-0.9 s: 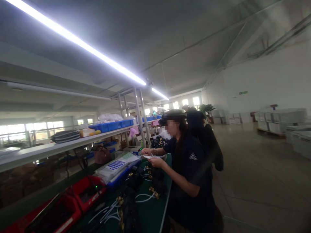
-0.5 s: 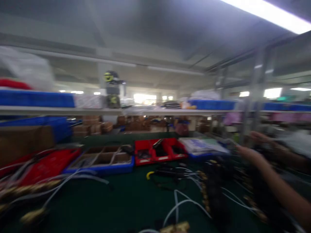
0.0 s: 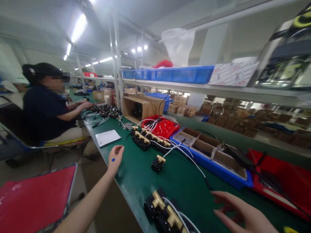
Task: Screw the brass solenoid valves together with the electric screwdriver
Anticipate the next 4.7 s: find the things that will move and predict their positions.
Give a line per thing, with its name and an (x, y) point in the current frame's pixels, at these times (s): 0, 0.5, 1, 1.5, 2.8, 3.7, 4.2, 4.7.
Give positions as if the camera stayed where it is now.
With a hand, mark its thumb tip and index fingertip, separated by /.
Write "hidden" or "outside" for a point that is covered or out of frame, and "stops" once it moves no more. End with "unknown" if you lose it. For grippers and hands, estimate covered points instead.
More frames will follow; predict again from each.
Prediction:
single brass solenoid valve: (158, 163) (159, 163) (152, 149) (167, 165) outside hidden hidden hidden
row of brass solenoid valves: (140, 138) (140, 138) (142, 142) (153, 156) outside outside hidden hidden
left hand: (123, 145)/(123, 147) (132, 135)/(130, 134) (136, 137)/(135, 137) (140, 149)/(141, 150) outside outside/(232, 216) (142, 142)/(141, 141) (143, 132)/(142, 131)
right hand: (214, 212)/(209, 197) (156, 167)/(161, 159) (149, 153)/(155, 148) (163, 173)/(167, 160) outside unknown

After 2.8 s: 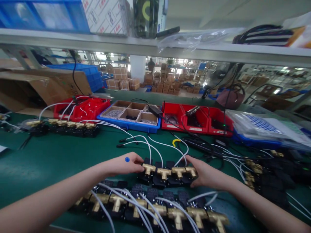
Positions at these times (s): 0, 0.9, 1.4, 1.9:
row of brass solenoid valves: (74, 128) (74, 128) (74, 128) (80, 132)
left hand: (144, 173)/(144, 171) (146, 175)/(146, 158) (57, 141)/(56, 141) (60, 128)/(58, 127)

